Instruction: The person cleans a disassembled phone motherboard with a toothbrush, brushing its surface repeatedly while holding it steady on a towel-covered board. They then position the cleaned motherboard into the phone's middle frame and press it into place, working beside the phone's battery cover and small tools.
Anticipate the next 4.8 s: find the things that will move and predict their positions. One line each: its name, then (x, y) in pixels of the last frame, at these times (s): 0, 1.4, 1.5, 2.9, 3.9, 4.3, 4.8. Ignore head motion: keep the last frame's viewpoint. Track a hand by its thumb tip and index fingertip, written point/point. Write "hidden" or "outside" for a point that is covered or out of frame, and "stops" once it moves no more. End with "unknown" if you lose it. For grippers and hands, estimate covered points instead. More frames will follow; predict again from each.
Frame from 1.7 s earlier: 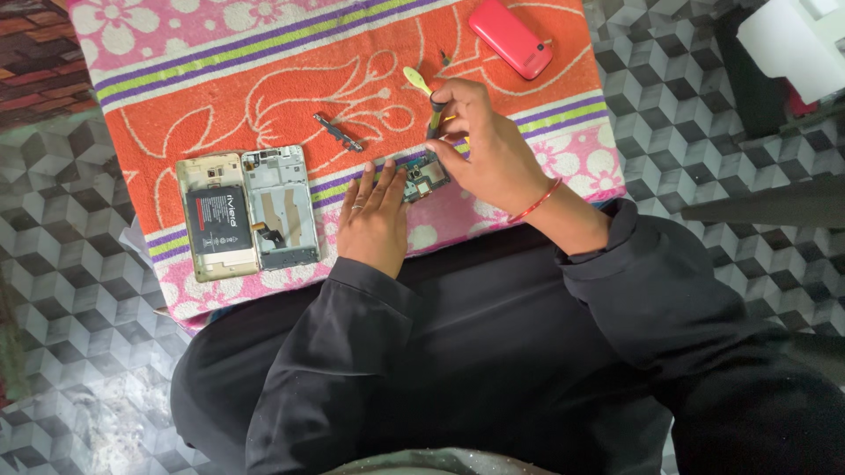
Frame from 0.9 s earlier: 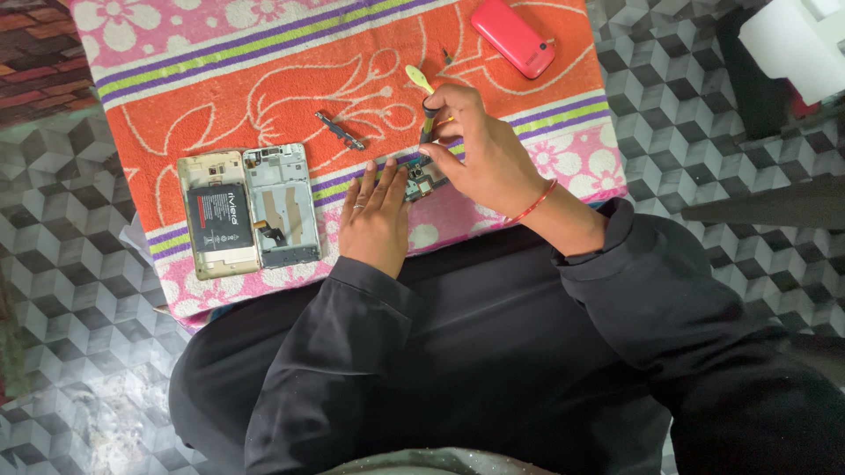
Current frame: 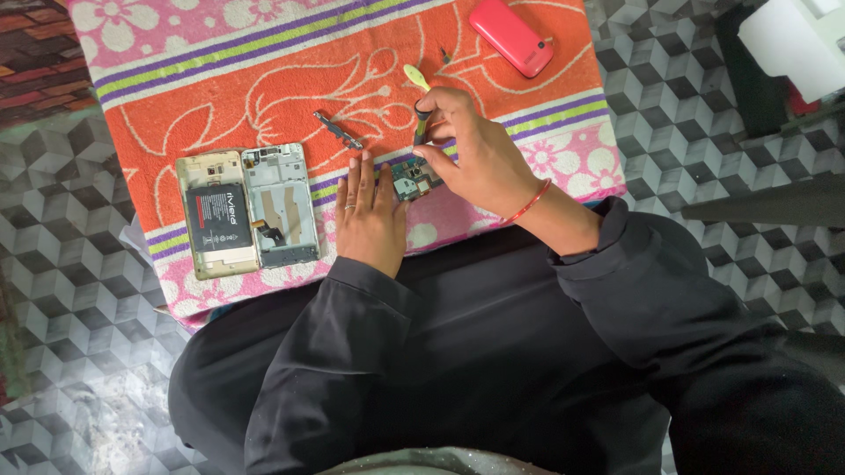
black and green screwdriver: (420, 132) (416, 137) (416, 137) (412, 145) stops
right hand: (418, 153)/(427, 102) (416, 159)/(422, 107) (417, 159)/(424, 107) (416, 164)/(418, 116) (413, 171)/(412, 123) stops

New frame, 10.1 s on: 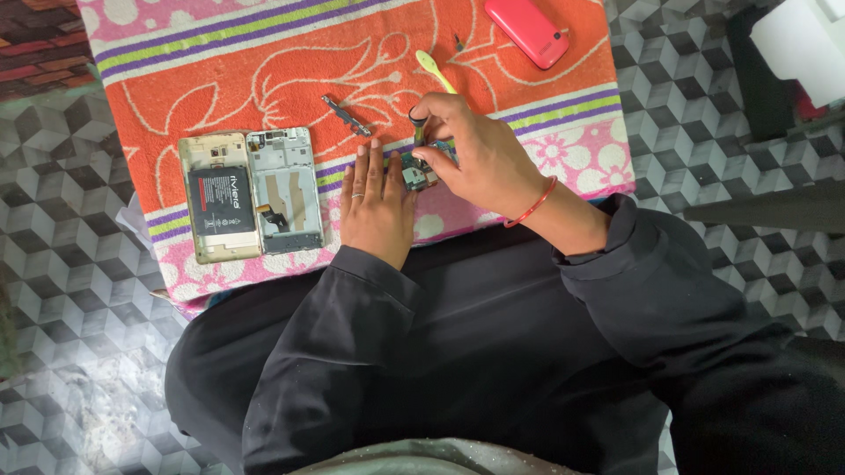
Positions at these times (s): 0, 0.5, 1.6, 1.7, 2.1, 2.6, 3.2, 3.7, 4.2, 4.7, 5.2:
black and green screwdriver: (419, 135) (385, 146) (400, 156) (402, 155) (400, 157) (397, 159) (405, 156) (408, 157) (469, 91) (508, 83) (551, 73)
yellow and orange toothbrush: (448, 87) (448, 87) (448, 87) (448, 87) (448, 87) (448, 87) (448, 87) (448, 87) (448, 87) (448, 87) (490, 98)
green phone motherboard: (421, 170) (410, 175) (413, 179) (413, 179) (412, 180) (411, 181) (414, 182) (417, 182) (423, 177) (431, 176) (433, 155)
right hand: (418, 155)/(423, 110) (403, 162)/(408, 117) (410, 163)/(414, 121) (411, 162)/(417, 120) (411, 162)/(415, 121) (411, 165)/(407, 123) (414, 163)/(418, 121) (414, 160)/(422, 119) (468, 108)/(478, 48) (484, 138)/(478, 91) (515, 121)/(500, 101)

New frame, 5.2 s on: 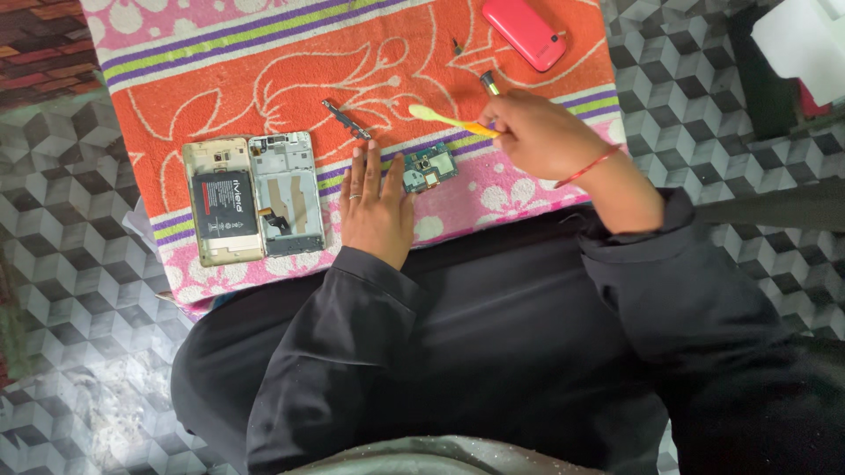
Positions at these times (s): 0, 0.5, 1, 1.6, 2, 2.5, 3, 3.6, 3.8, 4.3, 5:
black and green screwdriver: (491, 87) (491, 87) (491, 87) (491, 87) (491, 87) (491, 87) (491, 87) (491, 87) (513, 124) (496, 132) (496, 132)
yellow and orange toothbrush: (471, 127) (488, 177) (475, 164) (475, 165) (478, 166) (486, 175) (498, 168) (500, 172) (473, 180) (479, 180) (470, 184)
right hand: (502, 137)/(488, 118) (520, 181)/(499, 170) (500, 173)/(481, 162) (500, 174)/(480, 161) (505, 174)/(482, 165) (519, 181)/(493, 168) (531, 171)/(505, 164) (528, 173)/(507, 160) (492, 181)/(475, 175) (507, 177)/(483, 169) (492, 180)/(471, 175)

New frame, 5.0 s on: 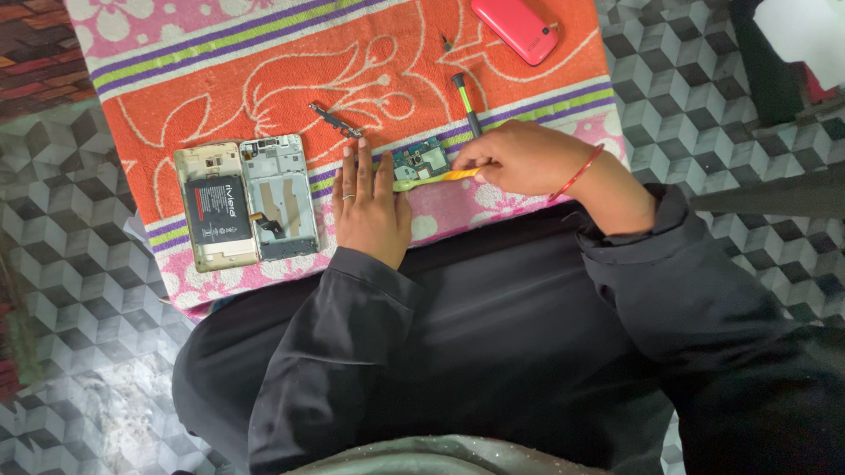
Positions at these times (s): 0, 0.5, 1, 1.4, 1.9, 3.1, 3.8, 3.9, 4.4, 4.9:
yellow and orange toothbrush: (456, 175) (456, 178) (455, 172) (455, 159) (462, 163) (480, 165) (470, 172) (474, 168) (457, 171) (483, 154)
left hand: (403, 194)/(385, 152) (403, 197)/(385, 153) (402, 195)/(384, 152) (402, 196)/(378, 152) (401, 195)/(368, 143) (399, 195)/(387, 150) stops
right hand: (480, 171)/(458, 166) (478, 176)/(458, 173) (480, 175)/(460, 166) (481, 163)/(464, 157) (496, 171)/(480, 160) (511, 168)/(491, 157) (498, 166)/(479, 163) (505, 163)/(486, 156) (484, 166)/(465, 164) (517, 152)/(495, 143)

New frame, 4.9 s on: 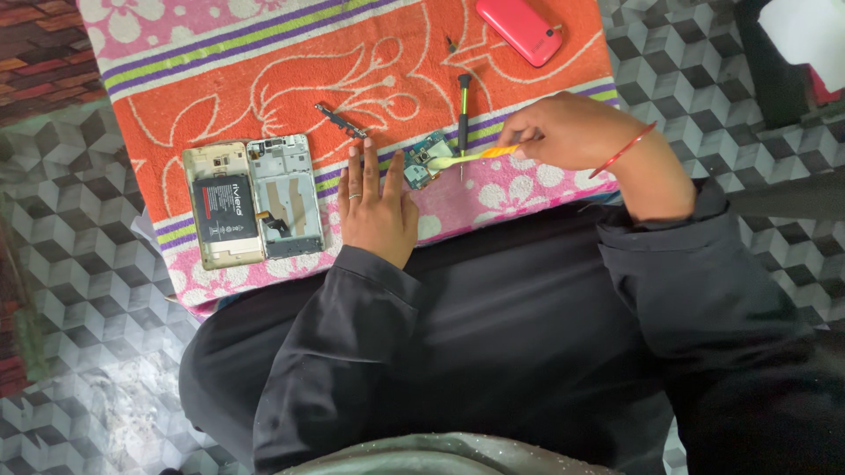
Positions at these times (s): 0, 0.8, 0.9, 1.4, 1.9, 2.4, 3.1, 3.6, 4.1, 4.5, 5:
yellow and orange toothbrush: (492, 153) (478, 169) (477, 169) (474, 183) (480, 160) (481, 139) (474, 138) (461, 167) (471, 150) (478, 151) (477, 172)
left hand: (406, 197)/(396, 151) (407, 194)/(397, 151) (408, 194)/(398, 151) (407, 193)/(398, 150) (404, 197)/(396, 152) (416, 191)/(395, 154) (419, 196)/(390, 171) stops
right hand: (526, 151)/(504, 142) (506, 166)/(489, 160) (506, 163)/(488, 158) (490, 179)/(480, 178) (502, 150)/(485, 152) (496, 145)/(487, 137) (482, 150)/(476, 143) (477, 165)/(471, 162) (477, 161)/(474, 155) (492, 158)/(483, 149) (499, 176)/(486, 169)

